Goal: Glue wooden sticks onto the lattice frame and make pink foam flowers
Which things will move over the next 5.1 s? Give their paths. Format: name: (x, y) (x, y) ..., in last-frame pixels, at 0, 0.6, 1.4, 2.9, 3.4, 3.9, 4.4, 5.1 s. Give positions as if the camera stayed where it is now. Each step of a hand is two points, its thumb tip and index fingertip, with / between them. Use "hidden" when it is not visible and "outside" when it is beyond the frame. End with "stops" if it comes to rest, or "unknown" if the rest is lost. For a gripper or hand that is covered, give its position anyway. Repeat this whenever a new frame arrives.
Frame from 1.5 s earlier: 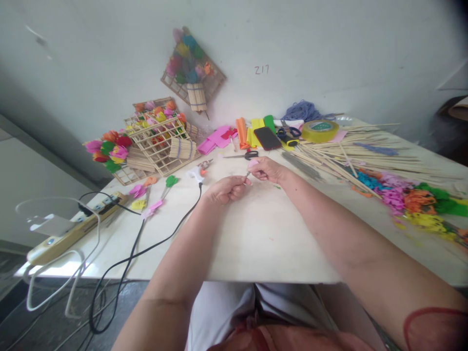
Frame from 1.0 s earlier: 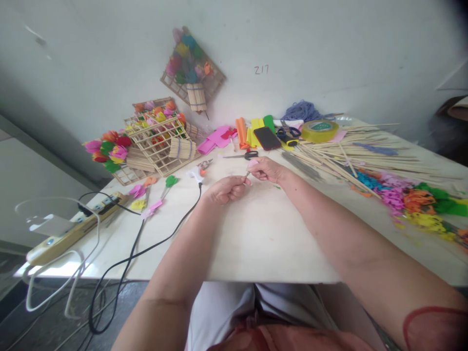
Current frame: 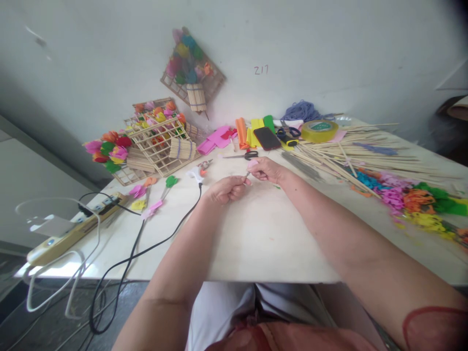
right hand: (248, 171)/(253, 170) (248, 171)/(252, 170) (248, 171)/(252, 170) (246, 168)/(243, 160) (246, 166)/(241, 157) (246, 166)/(240, 157) stops

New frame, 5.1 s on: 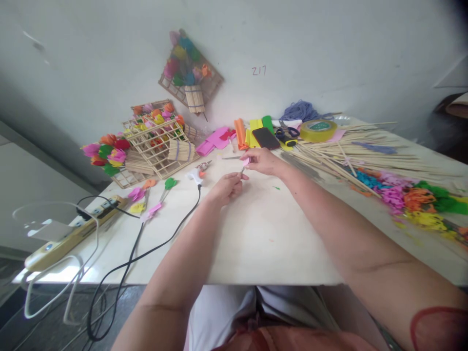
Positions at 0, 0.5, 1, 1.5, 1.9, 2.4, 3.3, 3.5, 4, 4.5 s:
right hand: (245, 167)/(238, 162) (247, 169)/(237, 159) (246, 169)/(239, 158) (247, 167)/(240, 158) (246, 168)/(241, 159) (243, 155)/(246, 163) (244, 163)/(247, 165) stops

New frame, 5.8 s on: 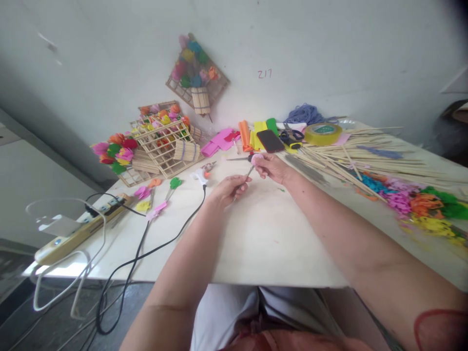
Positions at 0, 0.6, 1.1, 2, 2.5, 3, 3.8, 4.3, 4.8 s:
pink foam flower on a stick: (253, 167) (204, 149) (195, 153) (204, 155) (227, 160) (228, 162) stops
white hot glue gun: (202, 175) (204, 172) (205, 169) (244, 144) (259, 156) (256, 164) stops
left hand: (248, 178)/(251, 182) (208, 155)/(211, 160) (196, 162)/(200, 165) (207, 164)/(212, 167) (225, 169)/(228, 174) (227, 171)/(229, 175) stops
right hand: (253, 160)/(255, 164) (231, 175)/(236, 178) (200, 181)/(203, 176) (235, 151)/(240, 152) (254, 171)/(251, 166) (251, 175)/(249, 176) (248, 174)/(252, 179) stops

